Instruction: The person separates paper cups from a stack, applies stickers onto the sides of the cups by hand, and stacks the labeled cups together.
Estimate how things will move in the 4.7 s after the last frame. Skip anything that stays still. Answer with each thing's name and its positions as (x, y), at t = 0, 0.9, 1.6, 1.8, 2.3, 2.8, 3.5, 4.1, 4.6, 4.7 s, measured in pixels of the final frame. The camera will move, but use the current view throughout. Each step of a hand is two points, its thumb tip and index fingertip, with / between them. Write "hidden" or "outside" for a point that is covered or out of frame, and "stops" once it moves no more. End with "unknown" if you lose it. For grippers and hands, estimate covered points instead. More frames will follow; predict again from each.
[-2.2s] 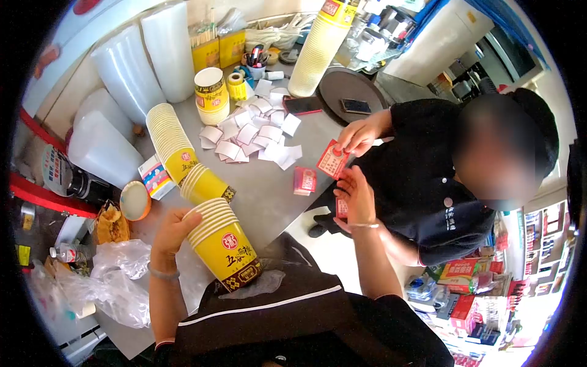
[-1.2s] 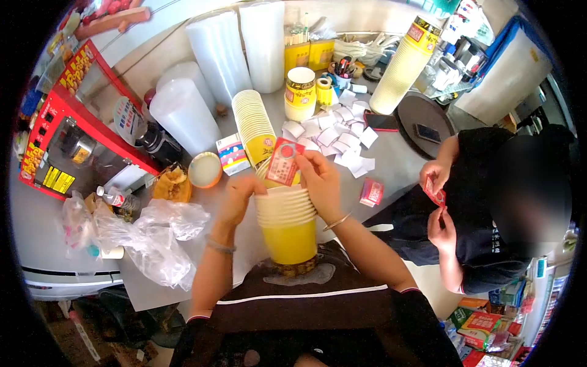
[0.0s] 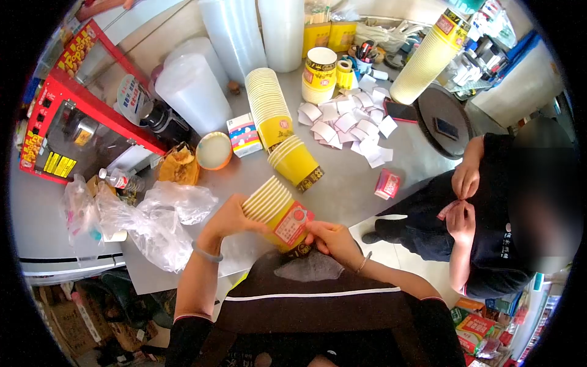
stack of yellow paper cups: (281, 217) (279, 217) (301, 190) (303, 181) (235, 147) (295, 199) (303, 224) (311, 219) (308, 225) (309, 225)
yellow paper cup: hidden hidden (317, 195) (319, 186) (324, 49) (321, 66) stops
red sticker: (293, 223) (289, 219) (313, 185) (313, 179) (316, 45) (313, 56) (309, 71) stops
red sticker: (448, 211) (448, 211) (448, 211) (448, 211) (448, 211) (448, 211) (450, 194) (322, 224) (319, 228) (319, 230)
left hand: (269, 228)/(268, 214) (269, 212)/(267, 206) (286, 198)/(286, 189) (290, 197)/(289, 181) (211, 142)/(205, 132) (282, 167)/(287, 175) (288, 204)/(291, 198) (293, 197)/(301, 200) (312, 222)/(307, 209) (313, 224)/(308, 209)
right hand: (311, 225)/(303, 230) (304, 231)/(306, 202) (329, 202)/(336, 165) (331, 195)/(337, 159) (328, 46)/(340, 18) (348, 152)/(352, 136) (456, 182)/(449, 181) (337, 211)/(333, 213) (331, 216)/(331, 218) (329, 218)/(332, 216)

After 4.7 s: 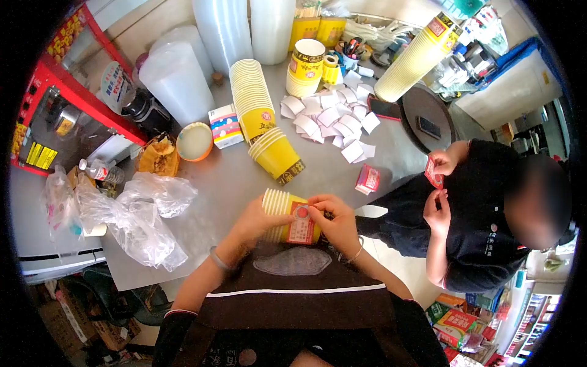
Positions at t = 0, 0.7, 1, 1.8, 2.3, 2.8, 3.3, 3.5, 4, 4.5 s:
stack of yellow paper cups: (290, 218) (288, 192) (294, 188) (267, 177) (292, 199) (294, 207) (303, 211) (296, 212) (296, 218) (297, 211)
yellow paper cup: hidden (301, 192) (308, 189) (306, 52) (308, 59) stops
red sticker: (301, 223) (291, 189) (300, 191) (298, 63) stops
red sticker: (434, 173) (434, 173) (434, 173) (434, 173) (434, 173) (426, 171) (368, 193) (330, 205) (309, 219) (303, 216)
left hand: (294, 217)/(289, 202) (274, 176)/(278, 171) (282, 193)/(284, 171) (260, 159)/(257, 156) (282, 168)/(286, 171) (279, 206)/(283, 183) (285, 204)/(289, 185) (286, 203)/(288, 192) (284, 199)/(291, 202) (296, 209)/(293, 199)
right hand: (310, 212)/(313, 209) (320, 218)/(332, 186) (318, 212)/(328, 164) (305, 53)/(312, 27) (377, 193)/(378, 187) (431, 165)/(425, 172) (378, 190)/(369, 182) (338, 209)/(336, 210) (318, 215)/(322, 220) (328, 207)/(337, 197)

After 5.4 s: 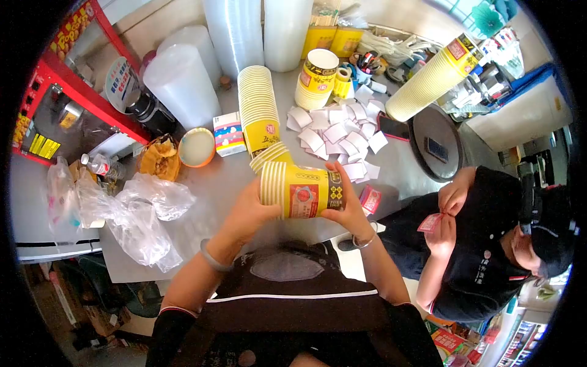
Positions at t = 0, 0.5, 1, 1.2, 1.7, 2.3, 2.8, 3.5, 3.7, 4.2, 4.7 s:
stack of yellow paper cups: (298, 191) (230, 134) (271, 164) (292, 209) (301, 241) (292, 212) (287, 201) (292, 182) (294, 180) (294, 168) (271, 126)
yellow paper cup: (314, 193) (335, 49) (320, 70) stops
yellow paper cup: hidden hidden hidden hidden hidden hidden hidden (307, 185) (310, 185) (310, 176) (289, 143)
red sticker: (304, 200) (325, 52) (310, 80) stops
red sticker: (429, 223) (429, 223) (429, 223) (429, 223) (439, 205) (307, 214) (295, 201) (300, 186) (303, 188) (303, 178) (280, 145)
left hand: (285, 206)/(287, 177) (210, 120)/(213, 116) (255, 150)/(260, 135) (291, 187)/(293, 181) (305, 215)/(306, 215) (278, 193)/(284, 198) (292, 207)/(285, 194) (277, 195)/(279, 185) (276, 200)/(282, 191) (277, 187)/(281, 178) (242, 137)/(243, 123)
right hand: (319, 215)/(335, 164) (338, 54)/(361, 18) (296, 180)/(292, 154) (307, 222)/(303, 202) (444, 196)/(435, 203) (321, 206)/(316, 206) (313, 188)/(336, 169) (316, 200)/(330, 160) (317, 197)/(334, 152) (310, 182)/(322, 148) (298, 136)/(318, 106)

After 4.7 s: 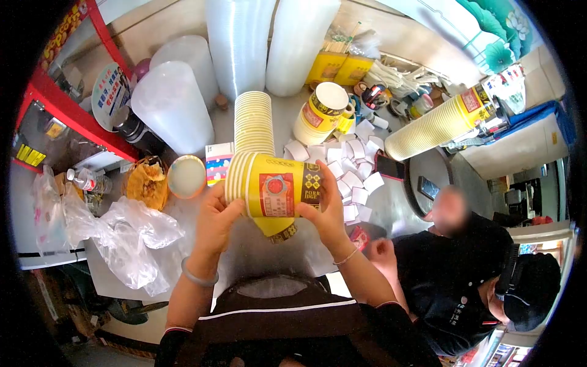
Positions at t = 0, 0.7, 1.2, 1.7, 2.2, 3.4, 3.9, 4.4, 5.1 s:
stack of yellow paper cups: (271, 186) (259, 253) (290, 280) (280, 265) (283, 292) (331, 276) (322, 258) (288, 280) (283, 279)
yellow paper cup: (285, 188) (327, 104) stops
red sticker: (276, 195) (315, 114) stops
red sticker: (426, 312) (426, 312) (439, 281) (348, 347) (338, 302) (383, 263) (404, 287) (306, 309) (295, 296)
left hand: (240, 198)/(240, 181) (247, 235)/(249, 233) (283, 267)/(285, 258) (266, 272)/(265, 252) (273, 295)/(281, 269) (323, 280)/(338, 260) (312, 247)/(315, 241) (283, 276)/(291, 265) (287, 280)/(293, 268)
right hand: (299, 202)/(322, 164) (334, 162)/(353, 144) (438, 253)/(427, 258) (358, 278)/(353, 268) (349, 252)/(337, 239) (371, 241)/(370, 238) (396, 269)/(387, 263) (312, 283)/(312, 282) (295, 290)/(310, 267)

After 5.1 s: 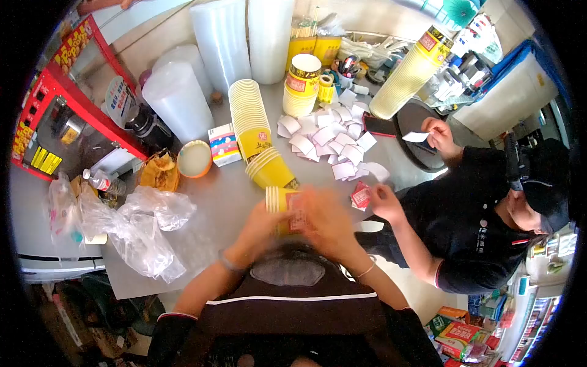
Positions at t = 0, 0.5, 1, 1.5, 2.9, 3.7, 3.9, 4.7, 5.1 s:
stack of yellow paper cups: (286, 210) (298, 190) (299, 173) (241, 131) (286, 204) (286, 227) (281, 220) (285, 228) (285, 221)
yellow paper cup: hidden hidden (308, 174) (319, 126) (304, 71) stops
red sticker: (296, 211) (303, 199) (303, 175) (314, 126) (294, 78) stops
red sticker: (415, 137) (415, 137) (415, 137) (415, 137) (375, 191) (315, 184) (313, 180) (290, 235) (288, 229)
left hand: (290, 209)/(295, 199) (286, 190)/(293, 184) (286, 178)/(294, 161) (220, 142)/(223, 126) (269, 193)/(279, 183) (282, 249)/(298, 235) (276, 238)/(294, 230) (279, 212)/(289, 215) (288, 218)/(291, 212)
right hand: (301, 224)/(308, 188) (313, 194)/(316, 166) (312, 186)/(329, 146) (324, 126)/(343, 106) (390, 194)/(380, 183) (323, 189)/(316, 187) (325, 188)/(320, 185) (302, 230)/(303, 234) (304, 226)/(313, 216)

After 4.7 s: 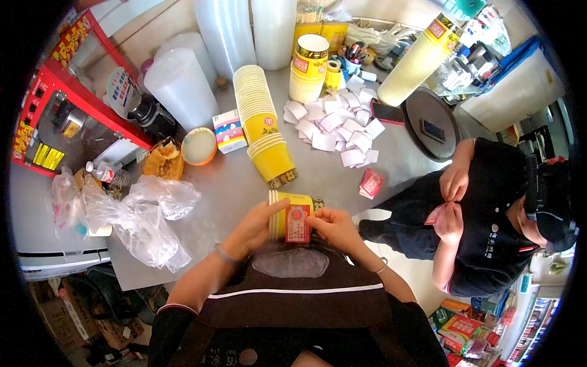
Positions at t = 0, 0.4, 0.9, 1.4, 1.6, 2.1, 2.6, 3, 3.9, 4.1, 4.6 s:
stack of yellow paper cups: (292, 217) (292, 209) (292, 186) (304, 168) (309, 151) (258, 134) (322, 172) (297, 196) (309, 223) (294, 201) (291, 210)
yellow paper cup: hidden hidden hidden (312, 172) (315, 157) (309, 52) stops
red sticker: (297, 223) (294, 218) (285, 186) (303, 175) (303, 162) (302, 59) (302, 65) stops
red sticker: (435, 216) (435, 216) (435, 216) (435, 216) (435, 216) (435, 216) (435, 216) (435, 216) (308, 150) (344, 133) (295, 201)
left hand: (286, 200)/(296, 203) (295, 206)/(298, 199) (273, 167)/(282, 165) (293, 177)/(305, 161) (289, 158)/(297, 142) (236, 117)/(243, 119) (311, 141)/(313, 147) (292, 166)/(295, 173) (300, 206)/(304, 204) (281, 182)/(288, 188) (277, 181)/(289, 193)
right hand: (309, 219)/(310, 222) (312, 214)/(321, 204) (303, 226)/(293, 207) (323, 178)/(328, 145) (327, 161)/(336, 130) (306, 46)/(315, 23) (331, 131)/(306, 141) (425, 189)/(417, 187) (320, 161)/(316, 165) (352, 149)/(346, 148) (308, 197)/(309, 209)

